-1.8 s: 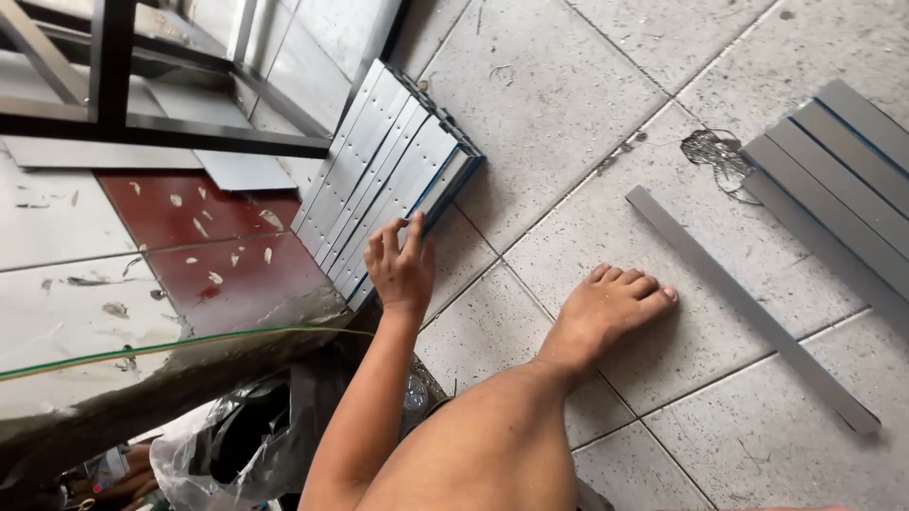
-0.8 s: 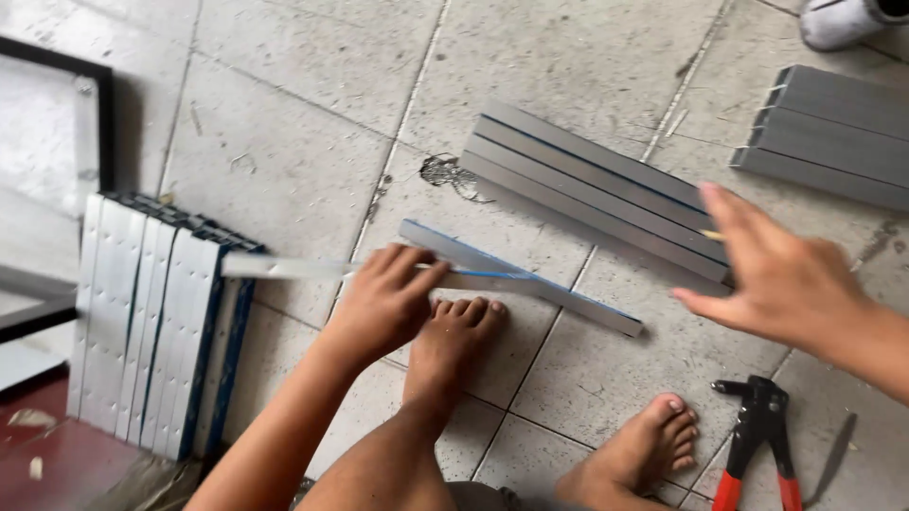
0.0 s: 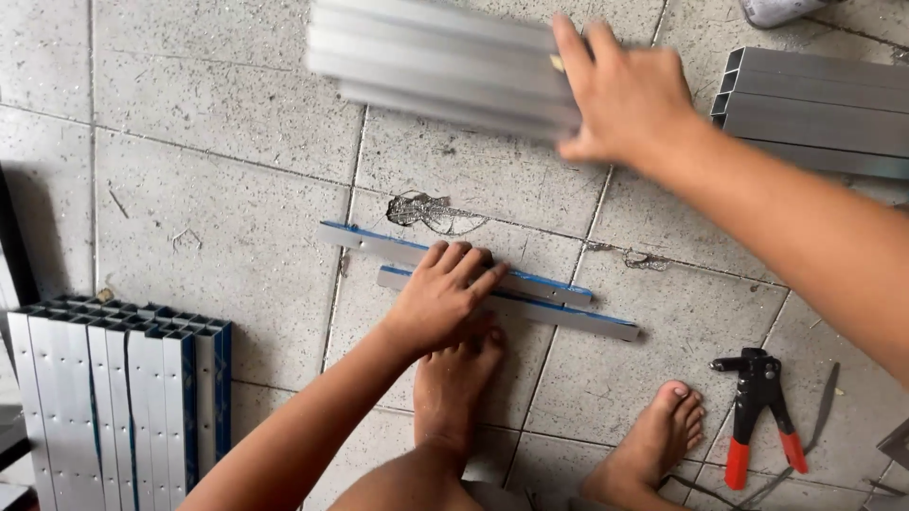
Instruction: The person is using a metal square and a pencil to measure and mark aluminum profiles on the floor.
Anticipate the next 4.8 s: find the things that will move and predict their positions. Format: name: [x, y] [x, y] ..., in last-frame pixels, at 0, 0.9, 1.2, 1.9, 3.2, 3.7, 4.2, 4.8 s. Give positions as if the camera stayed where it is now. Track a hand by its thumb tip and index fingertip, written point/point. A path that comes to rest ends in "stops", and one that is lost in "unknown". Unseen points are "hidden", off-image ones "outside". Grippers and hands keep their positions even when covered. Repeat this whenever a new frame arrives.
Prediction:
drilled aluminum profile with blue film: [454, 265] [544, 247] [572, 262] [564, 257] [577, 241] [575, 247] [576, 248] [563, 252]
plain aluminum profile with blue film: [511, 304] [549, 273] [561, 284] [554, 271] [571, 258] [571, 264] [571, 264] [554, 266]
bunch of plain aluminum profiles: [462, 68] [510, 19] stops
blue pencil: [562, 65] [711, 323] [716, 319] [714, 303] hidden hidden [726, 286] [711, 284]
left hand: [492, 319]/[509, 258] [436, 238]/[418, 187] [461, 250]/[449, 204] [444, 241]/[417, 217] [447, 244]/[400, 203] [438, 250]/[433, 203] [446, 243]/[448, 208] [481, 258]/[510, 220]
right hand: [563, 138]/[569, 18] [678, 338]/[693, 294] [684, 327]/[699, 286] [684, 304]/[693, 273] unknown

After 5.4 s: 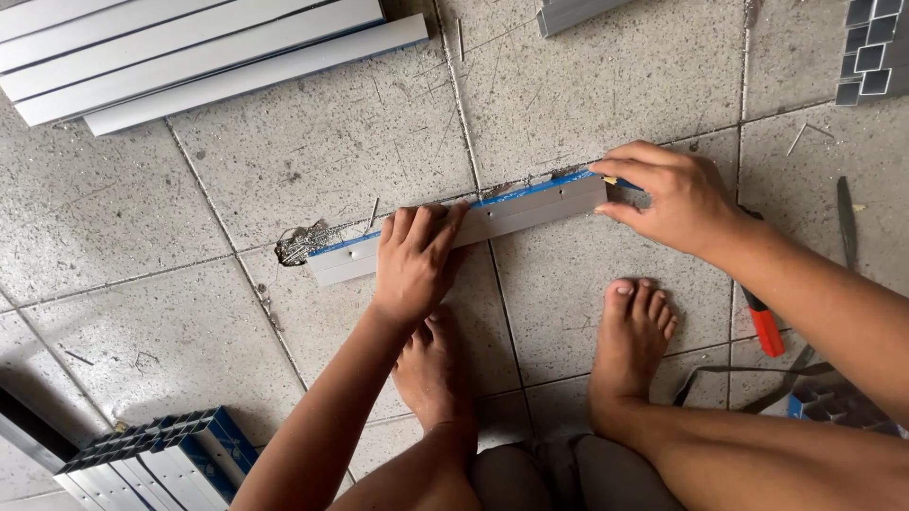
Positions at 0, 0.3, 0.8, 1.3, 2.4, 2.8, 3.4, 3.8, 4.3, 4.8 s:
blue pencil: [629, 186] [640, 188] [689, 165] [661, 214] [657, 213] [655, 213] [656, 213] [643, 231] [569, 241] [567, 239]
left hand: [472, 243]/[465, 202] [462, 240]/[460, 199] [461, 244]/[454, 200] [461, 243]/[453, 201] [455, 246]/[450, 204] stops
right hand: [604, 208]/[599, 170] [642, 202]/[608, 163] [646, 230]/[607, 198] [601, 218]/[590, 210] [595, 218]/[587, 213] [595, 218]/[588, 212] [596, 218]/[589, 212] [580, 227]/[577, 219] [520, 238]/[513, 235] [520, 238]/[511, 234]

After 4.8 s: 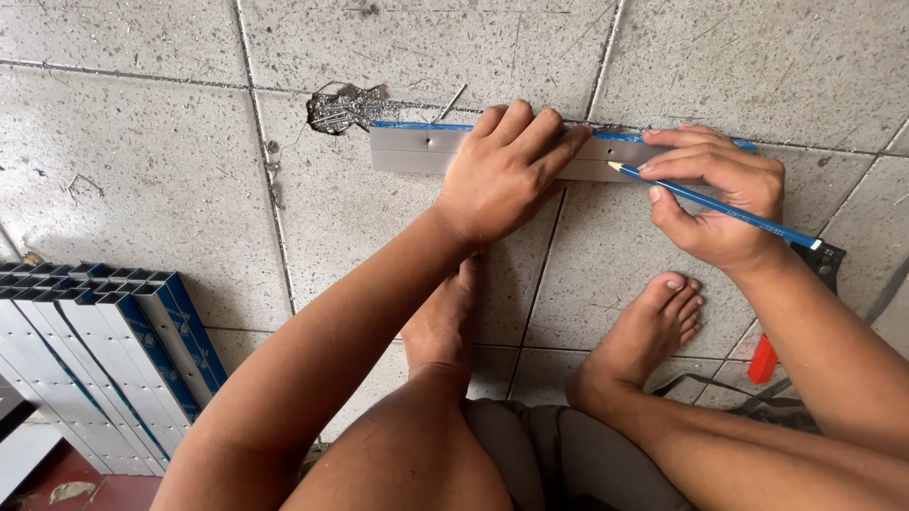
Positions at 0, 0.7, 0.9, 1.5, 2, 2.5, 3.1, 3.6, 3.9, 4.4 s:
drilled aluminum profile with blue film: [562, 148] [562, 147] [562, 148] [552, 141] [577, 144] [563, 142] [531, 141] [529, 141] [526, 145] [557, 139]
plain aluminum profile with blue film: [562, 169] [562, 168] [562, 169] [550, 165] [573, 166] [560, 164] [528, 163] [527, 163] [524, 168] [553, 163]
blue pencil: [721, 207] [721, 208] [722, 207] [786, 204] [549, 236] [775, 129] [690, 190] [689, 192] [689, 196] [613, 235]
left hand: [559, 166]/[585, 118] [559, 168]/[582, 118] [559, 165]/[581, 117] [549, 159]/[561, 118] [593, 155]/[594, 137] [583, 154]/[572, 136] [577, 161]/[579, 129] [465, 187]/[477, 107] [474, 161]/[488, 117] [473, 156]/[488, 114]
right hand: [651, 188]/[647, 179] [651, 189]/[648, 181] [652, 189]/[648, 180] [762, 216]/[754, 189] [502, 206]/[473, 180] [695, 70]/[689, 43] [652, 189]/[647, 138] [644, 179]/[646, 140] [641, 178]/[649, 147] [563, 199]/[553, 182]

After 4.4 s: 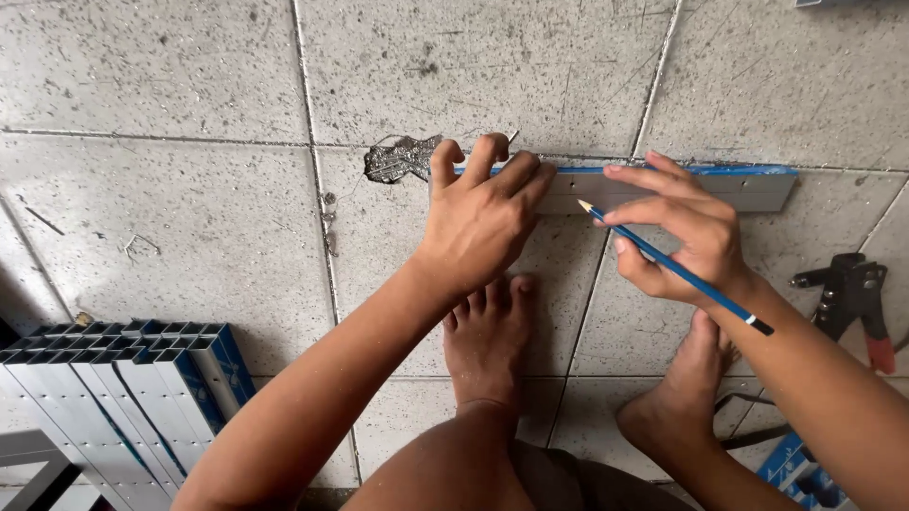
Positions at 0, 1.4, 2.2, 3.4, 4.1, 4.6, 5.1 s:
drilled aluminum profile with blue film: [614, 182] [603, 180] [604, 184] [615, 168] [600, 178] [598, 177] [593, 182]
plain aluminum profile with blue film: [611, 203] [612, 200] [615, 201] [662, 150] [652, 158] stops
blue pencil: [675, 267] [666, 253] [672, 255] [524, 241] stops
left hand: [532, 199]/[544, 161] [531, 196]/[540, 160] [530, 194]/[540, 162] [581, 182]/[593, 177] [575, 194]/[581, 190] [572, 193]/[579, 188] [565, 195]/[573, 193]
right hand: [621, 235]/[613, 221] [612, 227]/[603, 218] [613, 229]/[606, 220] [479, 244]/[456, 227] [479, 239]/[463, 223] stops

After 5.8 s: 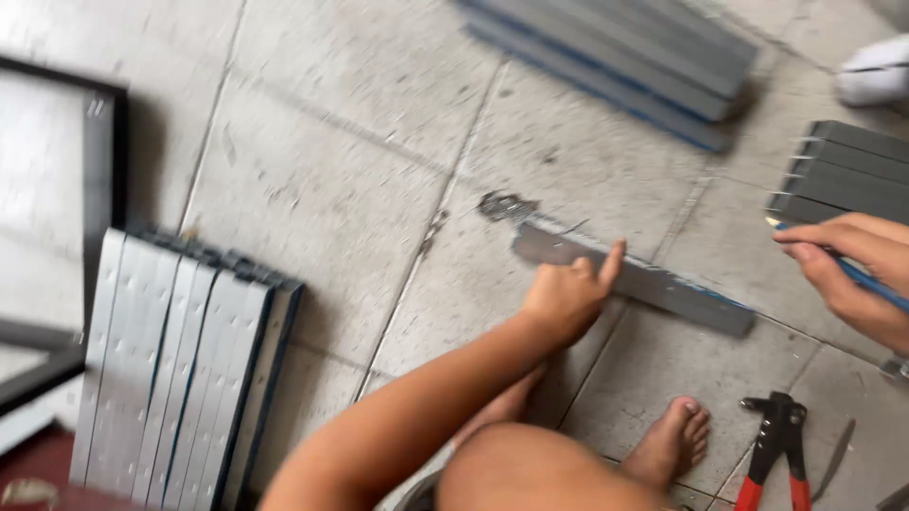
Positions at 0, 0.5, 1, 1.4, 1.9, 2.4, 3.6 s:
drilled aluminum profile with blue film: [635, 273] [743, 273] [763, 289] [740, 264] [331, 127] [279, 103] [415, 197]
blue pencil: [849, 270] [874, 494] [855, 504] [803, 426] [800, 390] [795, 344] hidden
left hand: [596, 299]/[616, 235] [633, 292]/[662, 229] [661, 257]/[660, 257] [634, 238]/[632, 234] [244, 166]/[255, 180] [438, 139]/[440, 107] [368, 234]/[354, 197]
right hand: [804, 251]/[785, 238] [838, 440]/[828, 423] [680, 428]/[701, 412] [662, 382]/[669, 389] unknown

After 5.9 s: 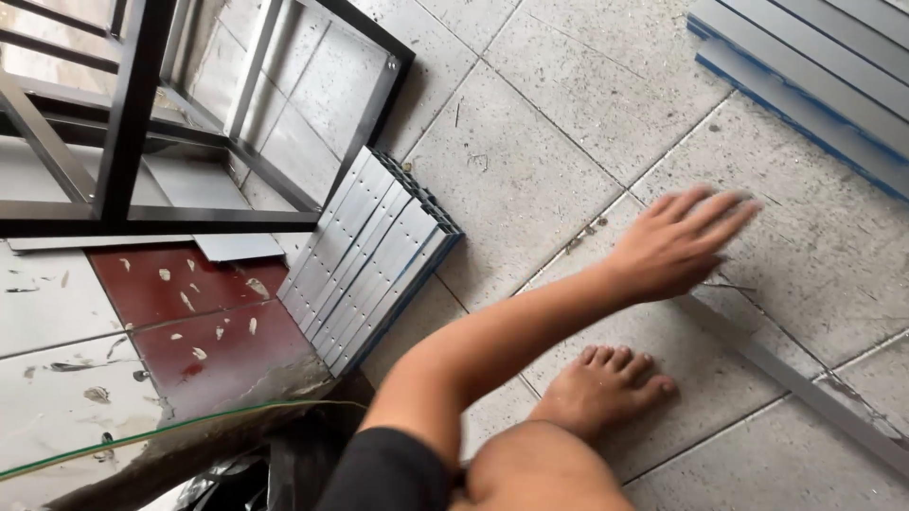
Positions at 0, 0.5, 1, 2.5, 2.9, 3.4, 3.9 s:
plain aluminum profile with blue film: [795, 383] [795, 383] [795, 383] outside [897, 460] [883, 457] [848, 442]
plain aluminum profile with blue film: [807, 88] [807, 88] outside outside outside [902, 444] [863, 428]
left hand: [720, 255]/[747, 207] [810, 243]/[845, 181] [860, 175]/[904, 135] [679, 315]/[679, 277] [707, 333]/[692, 291] [701, 334]/[701, 301] [749, 371]/[764, 304]

